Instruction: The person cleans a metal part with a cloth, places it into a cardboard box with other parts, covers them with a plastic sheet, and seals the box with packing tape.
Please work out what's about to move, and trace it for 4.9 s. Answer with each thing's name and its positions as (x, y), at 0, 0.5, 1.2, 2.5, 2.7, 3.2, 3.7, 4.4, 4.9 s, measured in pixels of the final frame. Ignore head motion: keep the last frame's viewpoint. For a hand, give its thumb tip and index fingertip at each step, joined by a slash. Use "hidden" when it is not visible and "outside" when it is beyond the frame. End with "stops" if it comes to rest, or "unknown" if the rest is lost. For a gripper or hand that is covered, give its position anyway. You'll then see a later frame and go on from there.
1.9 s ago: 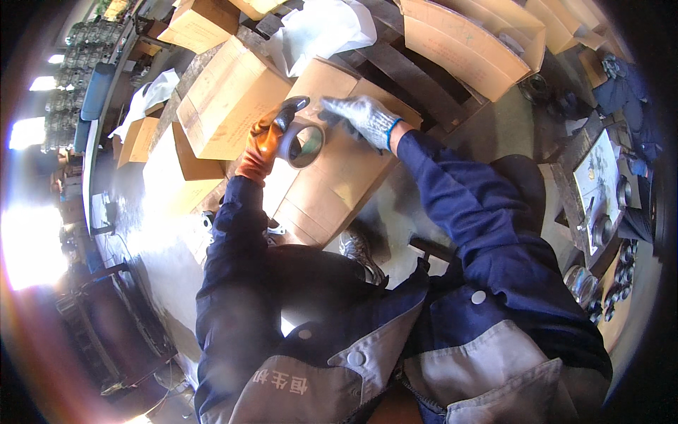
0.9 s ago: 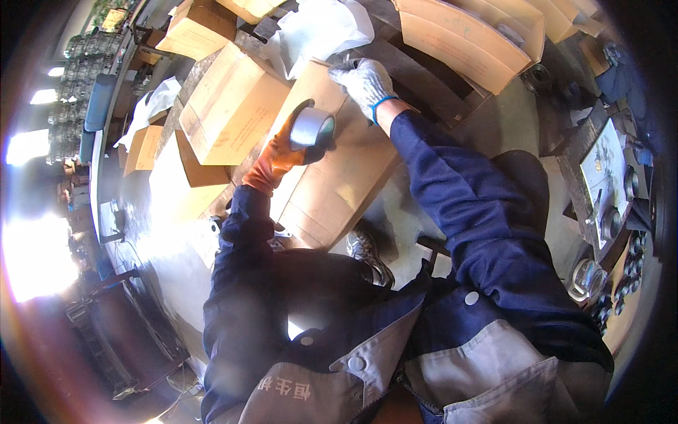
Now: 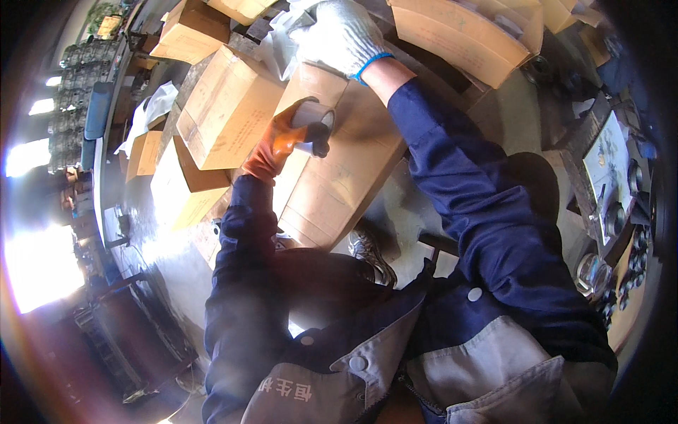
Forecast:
roll of clear packing tape: (315, 120) (321, 114) (331, 115) (324, 110) (323, 108) (322, 109) (329, 108) (328, 102) (320, 114)
small metal cutting blade: hidden hidden hidden hidden (580, 56) (553, 107) (435, 69) (310, 65) (314, 59)
left hand: (319, 126)/(318, 102) (326, 125)/(319, 90) (344, 103)/(332, 78) (322, 98)/(328, 75) (323, 96)/(325, 76) (326, 94)/(327, 75) (329, 99)/(330, 76) (326, 125)/(322, 82) (326, 124)/(312, 85)
right hand: (295, 37)/(304, 30) (345, 27)/(358, 26) (370, 84)/(378, 83) (569, 52)/(565, 52) (573, 61)/(570, 52) (551, 113)/(548, 106) outside (320, 57)/(334, 64) (321, 62)/(330, 61)

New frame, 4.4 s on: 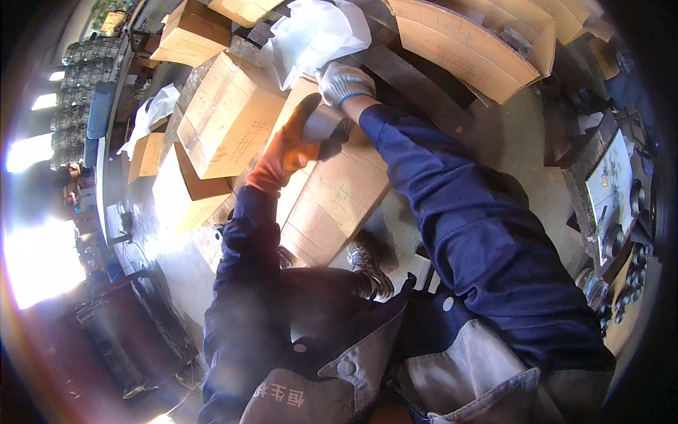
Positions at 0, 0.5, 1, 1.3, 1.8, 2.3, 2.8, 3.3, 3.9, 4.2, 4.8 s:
roll of clear packing tape: (326, 125) (318, 137) (310, 150) (305, 161) (292, 173) (286, 196) (285, 196) (266, 224) (261, 235) (262, 242) (285, 243)
small metal cutting blade: (310, 77) (314, 71) (309, 75) (310, 74) (311, 71) (305, 68) (285, 124) (285, 122) (283, 125) (284, 123) (279, 129)
left hand: (322, 153)/(321, 100) (323, 150)/(310, 104) (315, 176)/(307, 125) (308, 189)/(305, 139) (296, 188)/(297, 149) (296, 182)/(301, 165) (295, 210)/(290, 173) (277, 222)/(277, 196) (270, 239)/(265, 209) (268, 248)/(257, 232) (286, 237)/(289, 226)
right hand: (320, 70)/(335, 76) (321, 75)/(331, 73) (311, 74)/(327, 72) (314, 74)/(328, 72) (314, 73)/(330, 71) (321, 58)/(334, 62) (292, 126)/(298, 116) (293, 124)/(297, 114) (292, 122)/(302, 121) (293, 121)/(303, 118) (282, 140)/(287, 129)

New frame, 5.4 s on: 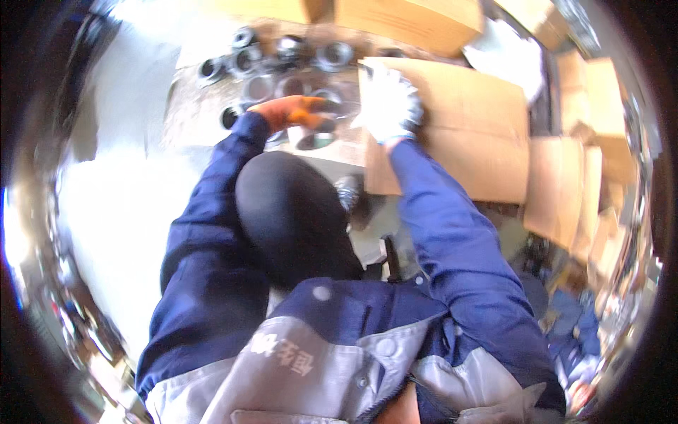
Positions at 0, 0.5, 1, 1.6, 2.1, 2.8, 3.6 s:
roll of clear packing tape: (312, 131) (314, 132) (328, 128) (327, 134) (279, 128) (491, 178) (562, 340)
small metal cutting blade: (368, 72) (375, 71) (373, 73) hidden hidden (544, 192) hidden
left hand: (323, 127)/(330, 105) (321, 133)/(333, 115) (340, 127)/(346, 117) (343, 122)/(348, 119) (274, 108)/(279, 98) (477, 135)/(485, 119) (566, 287)/(578, 251)
right hand: (367, 79)/(378, 75) (376, 81)/(390, 73) (367, 80)/(372, 70) (341, 113)/(351, 112) (322, 143)/(329, 144) (529, 218)/(550, 192) (548, 320)/(563, 306)

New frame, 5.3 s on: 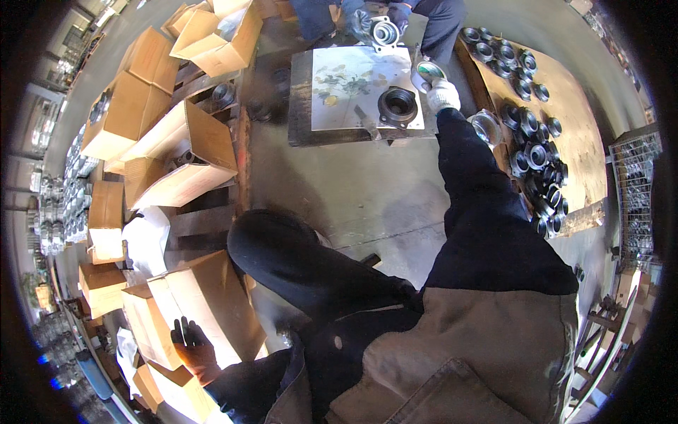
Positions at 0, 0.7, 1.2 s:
roll of clear packing tape: (428, 75) (411, 106) (365, 187)
left hand: (175, 332)/(175, 321) (188, 352)/(180, 346) (215, 369)/(225, 374)
right hand: (425, 83)/(428, 81) (412, 72)/(409, 64) (179, 328)/(173, 323)

